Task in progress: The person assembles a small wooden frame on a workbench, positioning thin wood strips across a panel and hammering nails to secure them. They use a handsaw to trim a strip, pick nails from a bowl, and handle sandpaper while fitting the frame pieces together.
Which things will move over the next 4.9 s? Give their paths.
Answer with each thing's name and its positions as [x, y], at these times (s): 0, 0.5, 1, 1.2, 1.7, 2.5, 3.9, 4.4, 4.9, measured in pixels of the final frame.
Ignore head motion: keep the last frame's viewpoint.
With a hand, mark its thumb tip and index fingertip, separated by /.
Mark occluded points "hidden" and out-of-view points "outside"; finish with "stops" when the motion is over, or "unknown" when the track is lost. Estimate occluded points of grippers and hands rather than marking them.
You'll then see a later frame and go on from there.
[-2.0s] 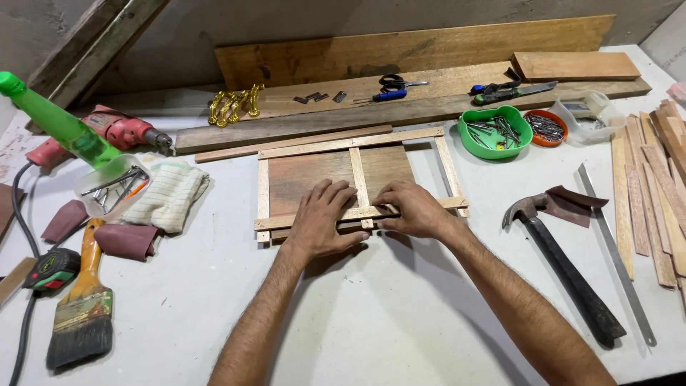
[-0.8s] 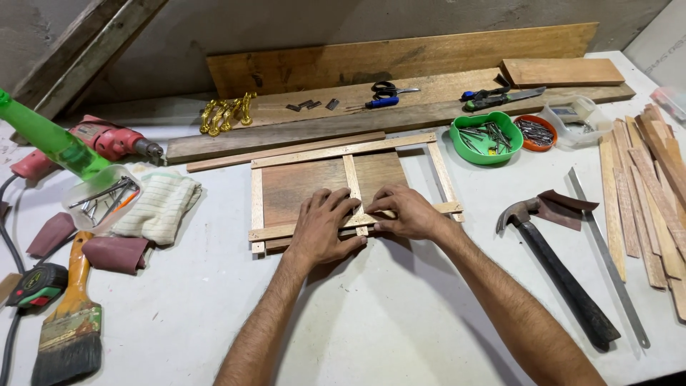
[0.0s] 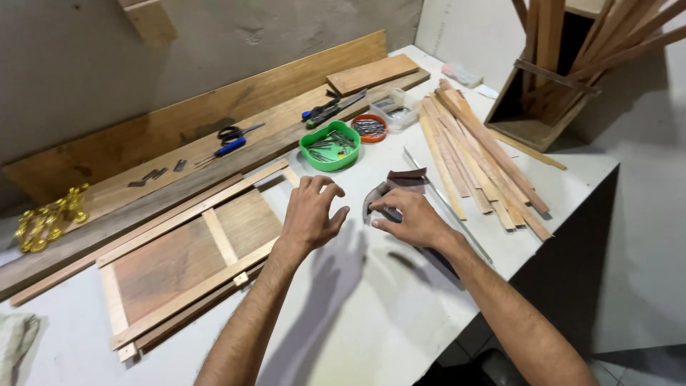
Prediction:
small steel nail: hidden hidden hidden hidden hidden [377, 121] [273, 210] [223, 271] hidden
left hand: [346, 210]/[339, 198] [400, 197]/[395, 183] [399, 169]/[387, 168] [380, 148]/[373, 143] [360, 129]/[358, 126] [372, 126]/[372, 115] [273, 212]/[270, 205] [221, 272]/[218, 274] [227, 280]/[220, 277]
right hand: [374, 225]/[373, 207] [431, 204]/[435, 188] [446, 181]/[447, 172] [416, 152]/[417, 148] [375, 135]/[385, 129] [380, 124]/[381, 133] [309, 214]/[310, 204] [249, 270]/[240, 260] [249, 272]/[239, 264]

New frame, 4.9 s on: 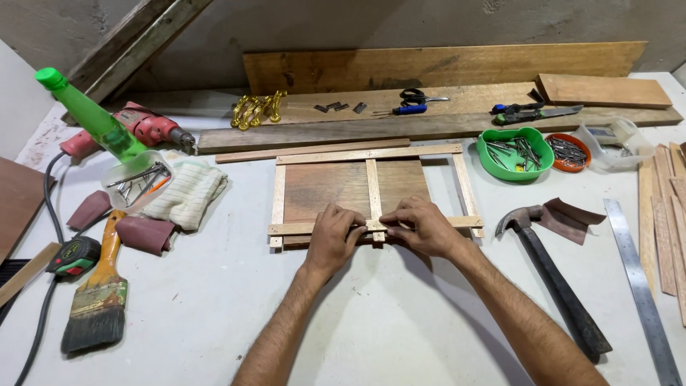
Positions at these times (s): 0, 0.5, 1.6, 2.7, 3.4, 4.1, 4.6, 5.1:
claw hammer with black handle: [549, 273] [549, 273] [549, 273] [549, 273] [541, 269] [475, 228] [415, 228] [419, 234]
small steel nail: hidden hidden hidden hidden [523, 219] [394, 199] [379, 223] [380, 225]
left hand: [366, 230]/[362, 224] [369, 230]/[363, 223] [374, 209]/[371, 208] [379, 202]/[376, 203] [514, 221]/[520, 215] [391, 201]/[389, 199] [375, 221]/[377, 219] [380, 225]/[378, 222]
right hand: [388, 234]/[382, 223] [390, 232]/[384, 218] [390, 235]/[387, 220] [403, 233]/[401, 212] [528, 262]/[546, 257] [442, 214]/[460, 211] [386, 226]/[406, 212] [387, 228]/[407, 216]

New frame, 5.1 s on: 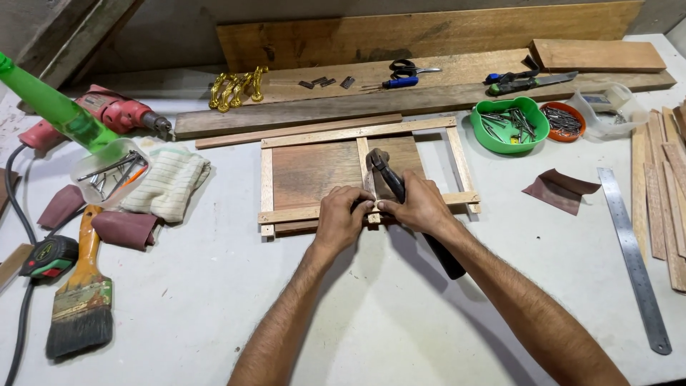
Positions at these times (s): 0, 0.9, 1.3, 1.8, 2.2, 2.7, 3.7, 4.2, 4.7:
claw hammer with black handle: [413, 211] [440, 200] [441, 199] [438, 202] [439, 200] [445, 197] [445, 218] [540, 225] [580, 270]
left hand: [373, 204]/[371, 201] [372, 206]/[370, 205] [372, 207]/[370, 205] [374, 216]/[370, 203] [376, 217]/[366, 196] [376, 216]/[366, 195] [373, 214]/[367, 190] [504, 198]/[506, 161] [521, 249]/[525, 214]
right hand: [380, 207]/[400, 193] [419, 202]/[417, 190] [422, 201]/[417, 192] [420, 204]/[410, 187] [420, 202]/[412, 188] [425, 197]/[421, 190] [424, 208]/[426, 212] [525, 218]/[529, 212] [559, 256]/[568, 244]

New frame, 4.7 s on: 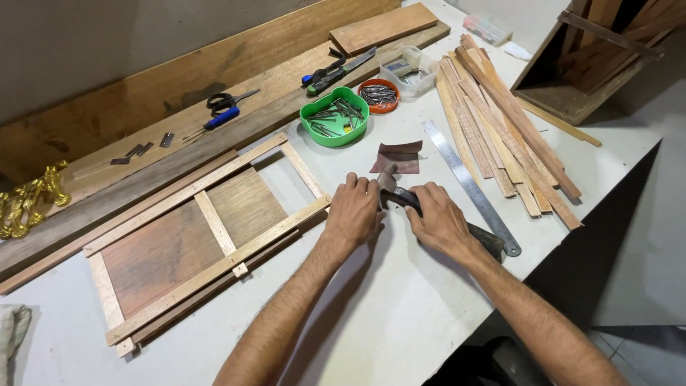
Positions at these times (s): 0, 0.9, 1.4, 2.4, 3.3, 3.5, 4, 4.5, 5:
left hand: [381, 220]/[369, 190] [270, 226]/[255, 210] [229, 267]/[220, 252] [200, 220]/[186, 209] [197, 201]/[188, 193] [194, 205]/[185, 192] [217, 257]/[216, 251] [235, 269]/[224, 259] [233, 261]/[222, 244]
right hand: [410, 210]/[413, 196] [285, 235]/[283, 215] [257, 261]/[243, 243] [219, 208]/[216, 196] [221, 186]/[215, 176] [218, 190]/[213, 178] [246, 258]/[241, 243] [253, 266]/[242, 246] [257, 255]/[249, 236]

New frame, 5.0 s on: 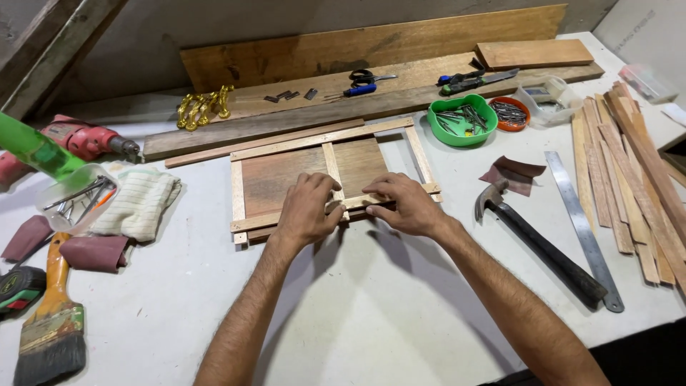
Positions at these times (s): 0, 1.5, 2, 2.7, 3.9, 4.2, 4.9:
small steel nail: hidden hidden [522, 110] [503, 129] [327, 173] [334, 168] [479, 177]
left hand: [340, 210]/[335, 192] [505, 120]/[501, 112] [504, 117]/[502, 110] [506, 135]/[501, 126] [318, 173]/[322, 171] [331, 170]/[334, 164] [477, 175]/[475, 173]
right hand: [368, 212]/[365, 194] [516, 120]/[524, 126] [524, 110]/[522, 112] [514, 127]/[509, 127] [341, 178]/[337, 182] [356, 177]/[353, 179] [497, 200]/[501, 200]

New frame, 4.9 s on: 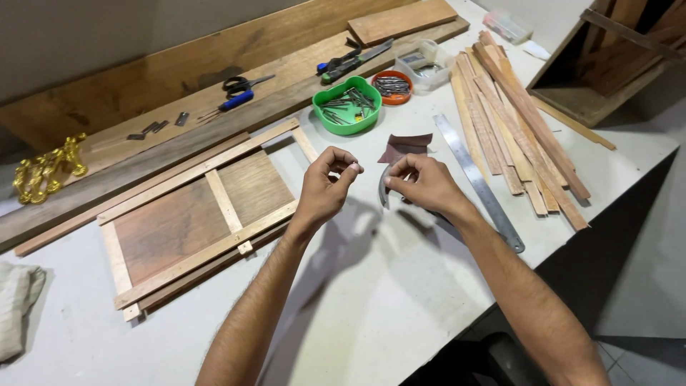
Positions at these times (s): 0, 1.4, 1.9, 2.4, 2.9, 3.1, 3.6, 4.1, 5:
claw hammer with black handle: [437, 218] [290, 216] [285, 223] [281, 216] [295, 199] [335, 190] [451, 209] [461, 212] [455, 207]
creased maroon sandpaper sheet: [406, 148] [406, 148] [406, 148] [406, 148] [406, 148] [406, 148] [406, 148] [404, 156] [288, 134]
small steel nail: [359, 168] [203, 230] hidden hidden hidden hidden hidden [399, 203] [399, 203]
left hand: [356, 167]/[355, 165] [205, 227]/[204, 227] [211, 243]/[210, 244] [207, 237]/[207, 238] [214, 219]/[213, 217] [245, 195]/[244, 192] [402, 203]/[397, 198] [415, 169]/[394, 138] [249, 134]/[245, 125]
right hand: [386, 183]/[393, 180] [250, 219]/[262, 204] [253, 231]/[259, 211] [251, 214]/[259, 207] [270, 190]/[277, 185] [314, 172]/[318, 165] [435, 196]/[444, 188] [441, 200]/[452, 195] [318, 138]/[306, 98]

